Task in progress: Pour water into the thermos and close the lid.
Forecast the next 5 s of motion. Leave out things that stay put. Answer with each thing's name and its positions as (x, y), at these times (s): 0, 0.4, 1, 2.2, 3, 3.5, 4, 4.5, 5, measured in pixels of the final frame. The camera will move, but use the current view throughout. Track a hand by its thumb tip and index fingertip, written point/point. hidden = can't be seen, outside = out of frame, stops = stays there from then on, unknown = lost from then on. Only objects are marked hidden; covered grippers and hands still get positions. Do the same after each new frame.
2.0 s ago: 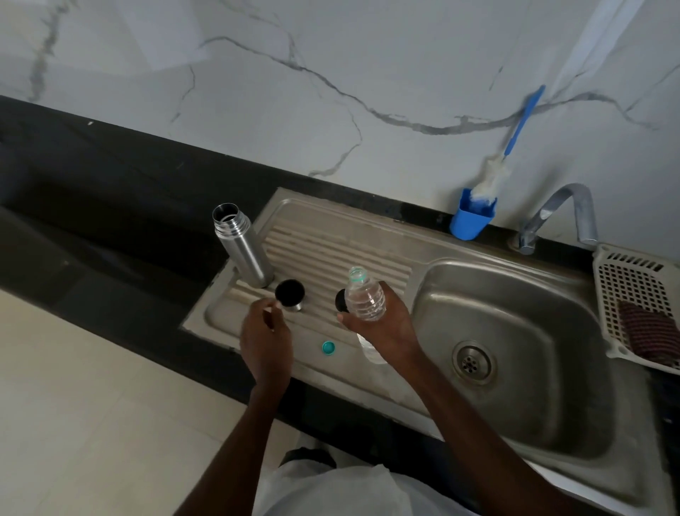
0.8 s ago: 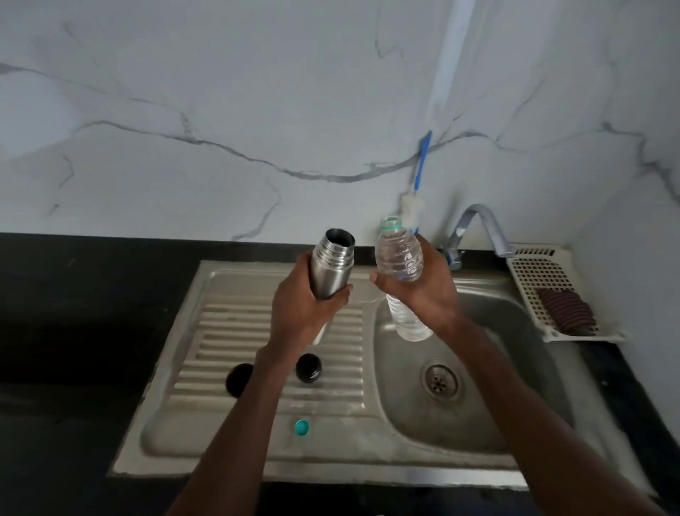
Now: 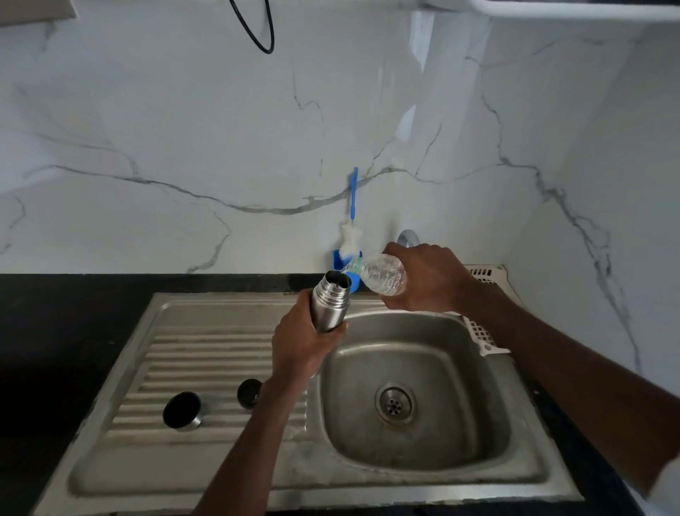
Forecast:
clear plastic water bottle: (412, 279) (411, 278) (412, 277) (424, 272) (433, 266) (435, 265) stops
right hand: (384, 299)/(388, 266) (383, 299)/(384, 265) (383, 302)/(382, 263) (396, 297)/(395, 256) (402, 291)/(400, 250) (406, 291)/(400, 250) (412, 290)/(403, 249) stops

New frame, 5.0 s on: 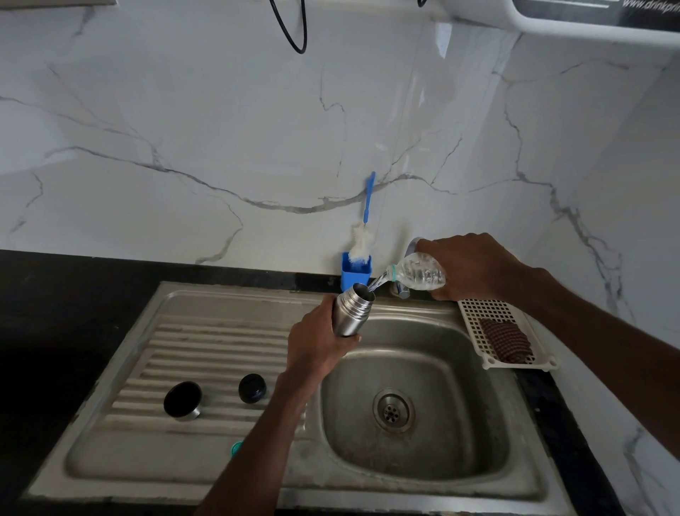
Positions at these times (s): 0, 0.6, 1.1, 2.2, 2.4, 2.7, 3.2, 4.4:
stainless steel thermos: (340, 326) (340, 330) (341, 333) (337, 330) (331, 328) (311, 324) (266, 305) (161, 321)
clear plastic water bottle: (452, 270) (452, 269) (453, 265) (413, 256) (398, 244) (363, 234) (329, 249) (216, 330)
left hand: (362, 338)/(343, 308) (361, 341)/(341, 315) (362, 343)/(341, 319) (358, 341)/(336, 315) (350, 338)/(328, 315) (331, 333)/(309, 310) (284, 309)/(261, 288) (185, 318)/(150, 302)
right hand: (426, 293)/(416, 252) (425, 294)/(413, 251) (430, 291)/(417, 251) (411, 270)/(376, 250) (397, 266)/(363, 250) (362, 242)/(338, 244) (297, 269)/(310, 230) (184, 325)/(219, 301)

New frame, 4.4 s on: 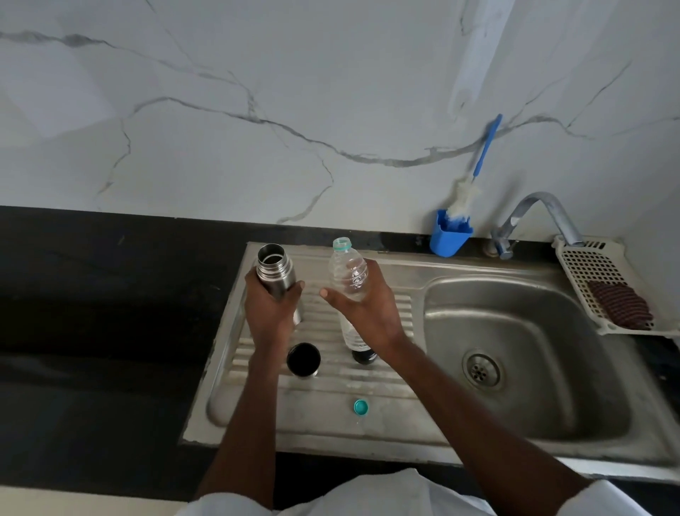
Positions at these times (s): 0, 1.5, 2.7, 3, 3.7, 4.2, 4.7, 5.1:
clear plastic water bottle: (353, 297) (443, 323) (484, 315) (487, 314) (463, 272) (411, 210) (405, 217) (404, 216)
teal bottle cap: (360, 406) (394, 287) (454, 266) (453, 259) (455, 215) (420, 179) (413, 187) (411, 188)
left hand: (306, 283)/(267, 267) (399, 292)/(394, 281) (455, 264)/(447, 262) (448, 263)/(445, 256) (416, 240)/(410, 236) (378, 297)/(369, 260) stops
right hand: (323, 292)/(349, 267) (423, 326)/(437, 290) (463, 306)/(482, 274) (458, 302)/(468, 278) (449, 247)/(447, 240) (402, 203)/(423, 188) (395, 214)/(423, 190) (393, 219)/(425, 189)

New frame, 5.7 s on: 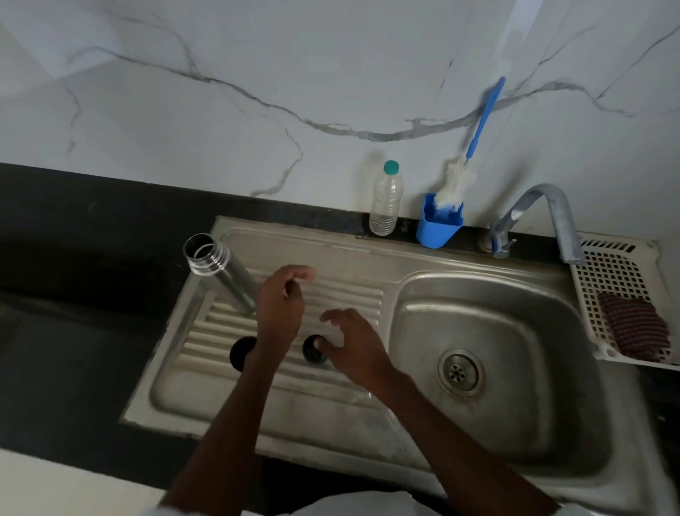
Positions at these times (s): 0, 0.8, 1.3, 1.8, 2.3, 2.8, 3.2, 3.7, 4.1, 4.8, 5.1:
stainless steel thermos: (223, 275) (225, 274) (289, 274) (370, 318) (374, 328) (375, 324) (377, 323) (377, 322) (375, 324) (331, 316) (236, 293)
black thermos stopper: (314, 349) (344, 301) (405, 293) (424, 279) (422, 295) (425, 293) (426, 291) (424, 289) (425, 292) (380, 275) (242, 234)
left hand: (290, 288)/(309, 272) (250, 284)/(218, 261) (316, 292)/(287, 263) (386, 344)/(372, 295) (395, 351)/(382, 300) (398, 348)/(385, 295) (399, 346)/(386, 294) (399, 346)/(386, 294) (398, 349)/(384, 296) (356, 336)/(334, 282) (260, 303)/(215, 267)
right hand: (316, 343)/(319, 321) (330, 293)/(338, 290) (395, 290)/(401, 277) (422, 315)/(426, 261) (412, 323)/(417, 276) (417, 317)/(424, 266) (418, 316)/(420, 266) (420, 310)/(420, 272) (416, 317)/(416, 272) (367, 278)/(386, 267) (321, 294)/(321, 293)

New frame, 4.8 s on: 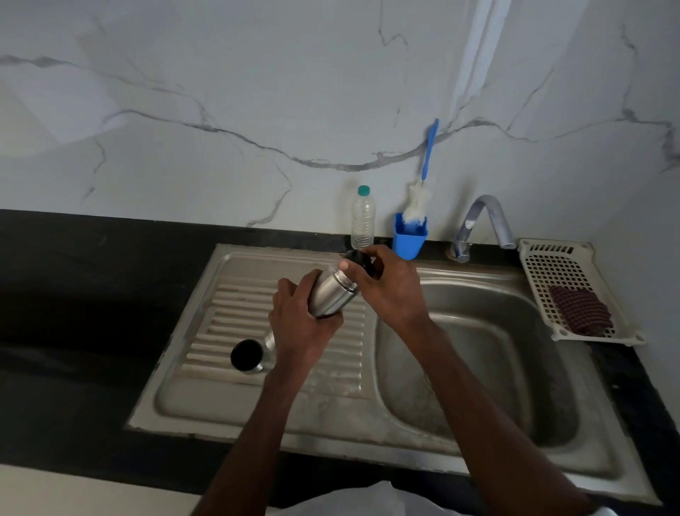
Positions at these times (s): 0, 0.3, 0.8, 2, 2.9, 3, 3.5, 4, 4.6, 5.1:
stainless steel thermos: (320, 303) (238, 288) (200, 300) (319, 324) (323, 319) (325, 318) (330, 315) stops
black thermos stopper: (357, 263) (243, 239) (208, 262) (355, 290) hidden hidden hidden hidden hidden hidden
steel cup lid with black interior: (248, 356) (248, 356) (246, 357) (388, 277) (366, 290) (367, 290) (370, 289) (371, 290) (378, 295) (370, 291)
left hand: (342, 316)/(321, 272) (260, 293)/(223, 264) (224, 308)/(194, 283) (338, 341)/(323, 292) (344, 334)/(334, 289) (345, 334)/(335, 288) (349, 332)/(341, 287) (351, 334)/(341, 288) (355, 336)/(349, 288) (351, 335)/(343, 289)
right hand: (345, 258)/(361, 255) (311, 284)/(311, 285) (252, 373)/(236, 343) (387, 294)/(395, 260) (368, 307)/(366, 268) (367, 299)/(367, 268) (366, 292)/(371, 266) (370, 304)/(367, 266) (367, 277)/(388, 289) (366, 305)/(366, 273)

